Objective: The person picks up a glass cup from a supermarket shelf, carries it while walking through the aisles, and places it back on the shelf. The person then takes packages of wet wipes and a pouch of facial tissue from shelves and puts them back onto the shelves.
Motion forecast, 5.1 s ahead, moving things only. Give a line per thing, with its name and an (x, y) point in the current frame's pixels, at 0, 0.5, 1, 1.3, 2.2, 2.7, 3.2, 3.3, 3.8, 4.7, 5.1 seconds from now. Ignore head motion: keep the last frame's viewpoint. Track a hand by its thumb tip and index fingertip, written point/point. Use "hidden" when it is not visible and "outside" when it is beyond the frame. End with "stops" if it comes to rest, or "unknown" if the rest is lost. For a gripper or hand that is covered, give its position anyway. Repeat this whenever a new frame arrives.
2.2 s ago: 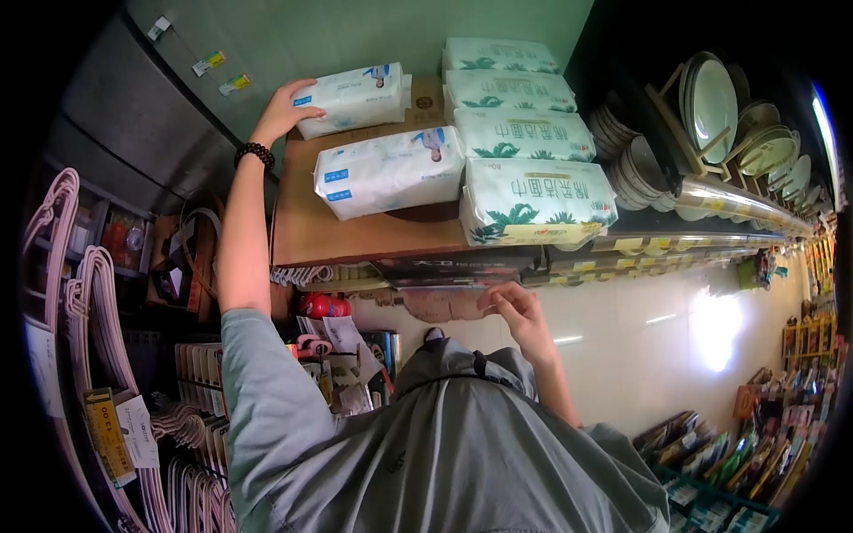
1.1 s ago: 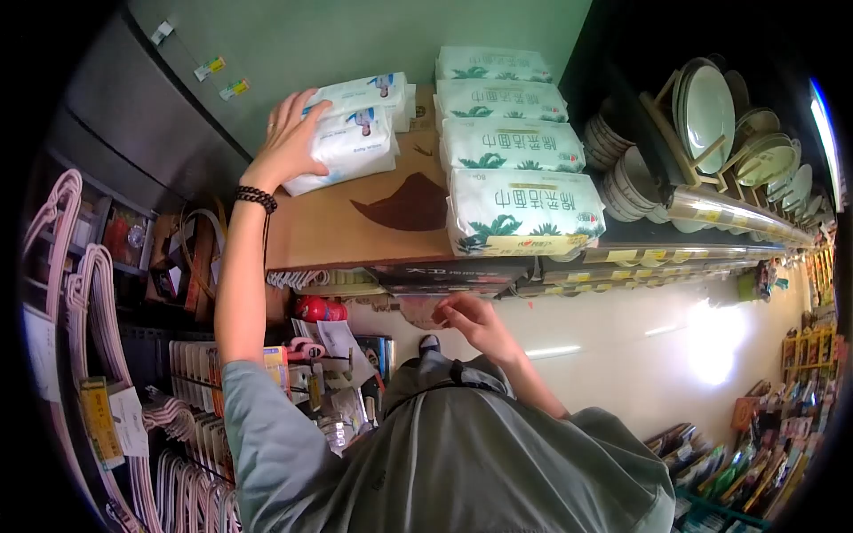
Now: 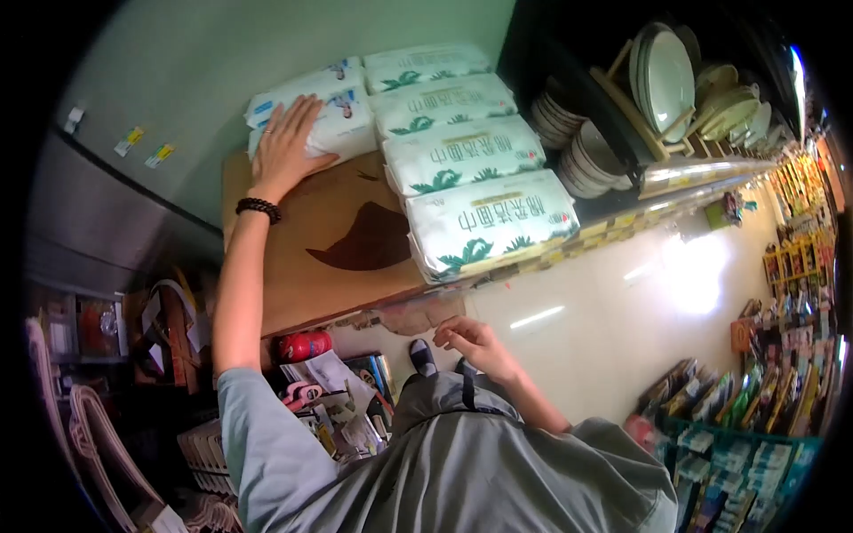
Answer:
white and blue baby wipes pack: (320, 131) (279, 136) (279, 136) (279, 136) hidden hidden hidden hidden hidden hidden hidden
left hand: (330, 150)/(321, 98) (437, 149)/(437, 117) (515, 264)/(556, 224) (522, 260)/(550, 219) (761, 374)/(769, 367) (773, 333)/(777, 334) (783, 302)/(785, 301) (785, 298)/(787, 298) (798, 304)/(801, 307) (804, 328)/(805, 329) (806, 335)/(807, 337)
right hand: (447, 335)/(440, 334) (511, 375)/(499, 374) (636, 408)/(629, 407) (664, 407)/(659, 405) (765, 355)/(762, 344) (771, 319)/(770, 314) (778, 298)/(776, 296) (780, 297)/(778, 295) (804, 303)/(802, 300) (805, 328)/(807, 327) (808, 336)/(809, 336)

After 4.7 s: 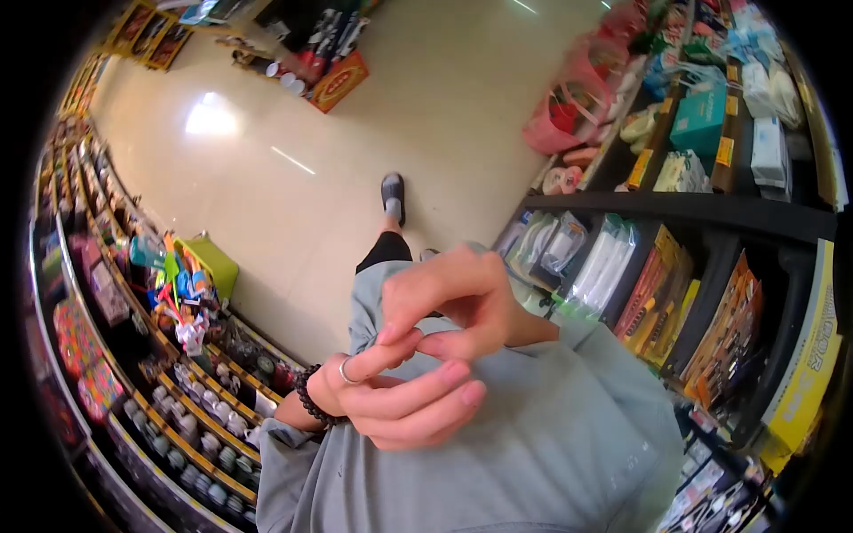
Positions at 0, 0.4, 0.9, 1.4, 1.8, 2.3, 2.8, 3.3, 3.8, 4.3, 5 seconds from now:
left hand: (442, 369)/(469, 394) (358, 89)/(378, 86) outside outside outside outside outside outside outside outside outside
right hand: (417, 347)/(387, 334) (331, 23)/(317, 9) outside outside outside outside outside outside outside unknown

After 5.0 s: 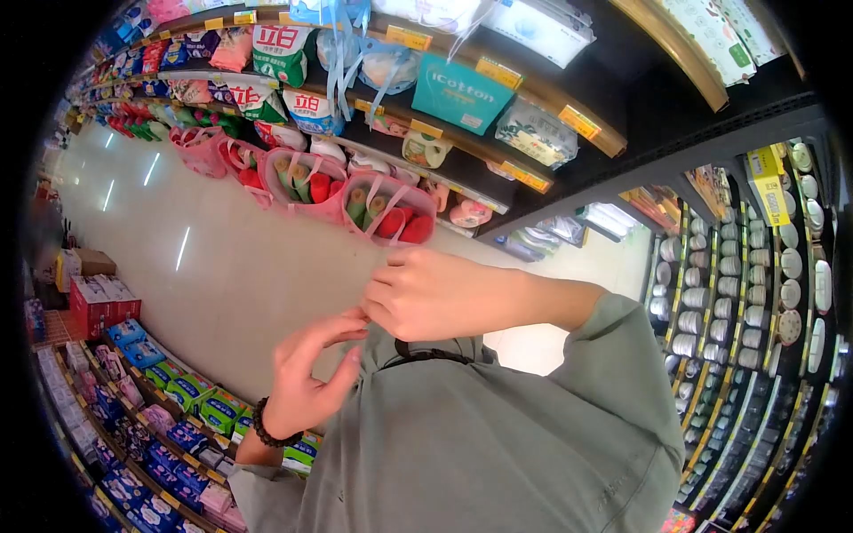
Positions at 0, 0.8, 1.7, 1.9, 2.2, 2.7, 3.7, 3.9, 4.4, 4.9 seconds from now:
white and blue baby wipes pack: (540, 29) (540, 29) (540, 29) (540, 29) (556, 50) (584, 109) (651, 367) (657, 381) (689, 376) (717, 335)
left hand: (354, 352)/(358, 324) (368, 349)/(375, 329) (556, 76)/(571, 61) (553, 42)/(563, 16) (547, 48)/(552, 23) (588, 110)/(616, 85) (651, 337)/(651, 308) (652, 374)/(661, 346) (691, 343)/(685, 346) (725, 307)/(722, 308)
right hand: (404, 314)/(394, 299) (385, 307)/(383, 300) (566, 82)/(558, 97) (601, 63)/(597, 78) (587, 65)/(583, 66) (584, 163)/(584, 156) (650, 389)/(648, 373) (655, 399)/(653, 385) (697, 406)/(694, 398) (719, 358)/(715, 352)

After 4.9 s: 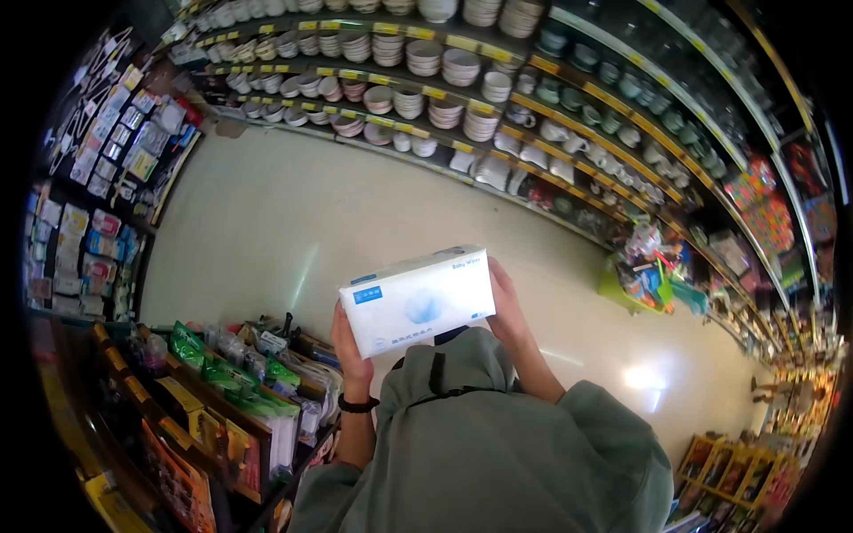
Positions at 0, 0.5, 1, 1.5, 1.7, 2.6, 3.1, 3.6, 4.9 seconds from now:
white and blue baby wipes pack: (418, 301) (360, 144) (290, 136) (227, 106) (214, 107) (172, 92) (151, 95) (140, 77) (173, 22)
left hand: (341, 314)/(352, 291) (301, 169)/(305, 167) (252, 164)/(257, 166) (201, 136)/(206, 135) (191, 137)/(196, 136) (157, 112)/(159, 113) (143, 104)/(141, 111) (137, 87)/(132, 91) (172, 28)/(173, 18)
right hand: (483, 265)/(468, 259) (405, 115)/(400, 124) (318, 104)/(324, 108) (248, 75)/(255, 75) (231, 78)/(237, 78) (185, 72)/(187, 74) (161, 78)/(164, 79) (149, 64)/(150, 61) (164, 41)/(163, 44)

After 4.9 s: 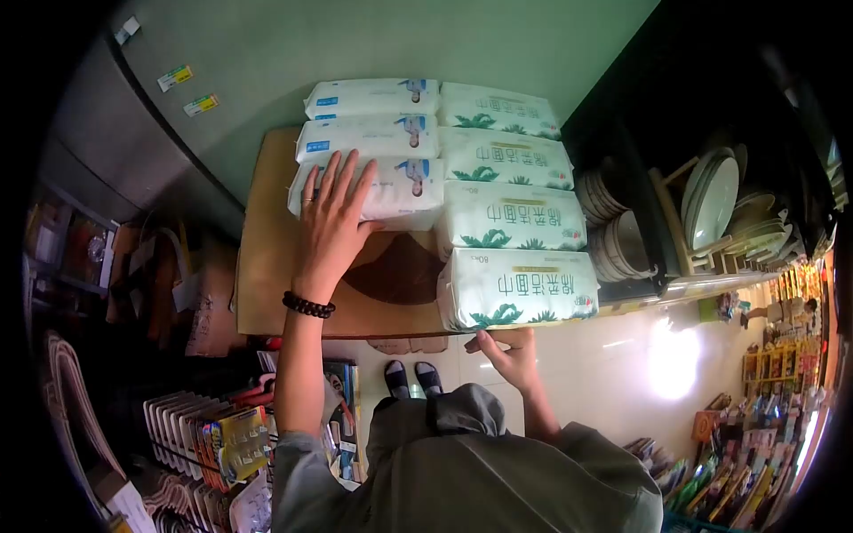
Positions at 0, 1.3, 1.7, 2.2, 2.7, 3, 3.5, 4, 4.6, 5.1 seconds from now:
left hand: (373, 223)/(371, 164) (589, 466)/(596, 453) (657, 430)/(662, 423) (711, 400)/(712, 398) (734, 390)/(734, 388) (737, 387)/(736, 387) (748, 386)/(747, 387) (753, 409)/(753, 411) (755, 429)/(754, 430) (746, 454)/(744, 456)
right hand: (477, 334)/(474, 344) (644, 453)/(645, 448) (678, 432)/(676, 430) (708, 405)/(704, 403) (732, 389)/(729, 387) (734, 387)/(732, 386) (745, 394)/(742, 394) (751, 409)/(749, 409) (754, 428)/(752, 429) (742, 456)/(740, 456)

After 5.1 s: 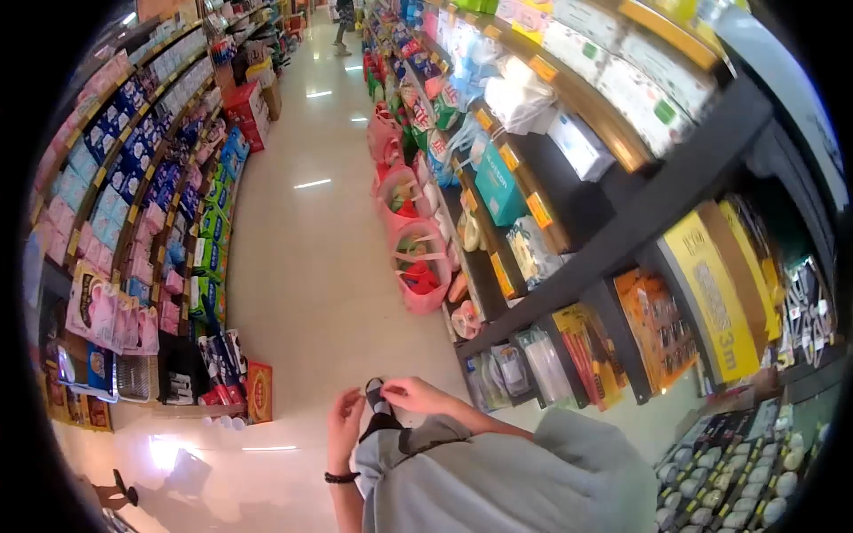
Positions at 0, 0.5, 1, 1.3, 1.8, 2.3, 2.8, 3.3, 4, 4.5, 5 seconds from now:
white and blue baby wipes pack: (580, 145) (580, 145) (576, 150) (574, 153) (571, 158) (468, 162) (332, 314) (266, 400) outside outside outside
left hand: (357, 400)/(355, 389) (406, 242)/(411, 230) (554, 145)/(564, 133) (571, 151)/(575, 146) (573, 153)/(585, 145) (458, 164)/(494, 147) (344, 225)/(412, 256) (283, 357)/(329, 400) outside outside outside
right hand: (384, 398)/(380, 397) (438, 238)/(430, 233) (570, 174)/(567, 165) (578, 163)/(573, 157) (564, 162)/(567, 167) (453, 184)/(498, 200) (293, 299)/(335, 332) (239, 418)/(260, 441) outside outside outside

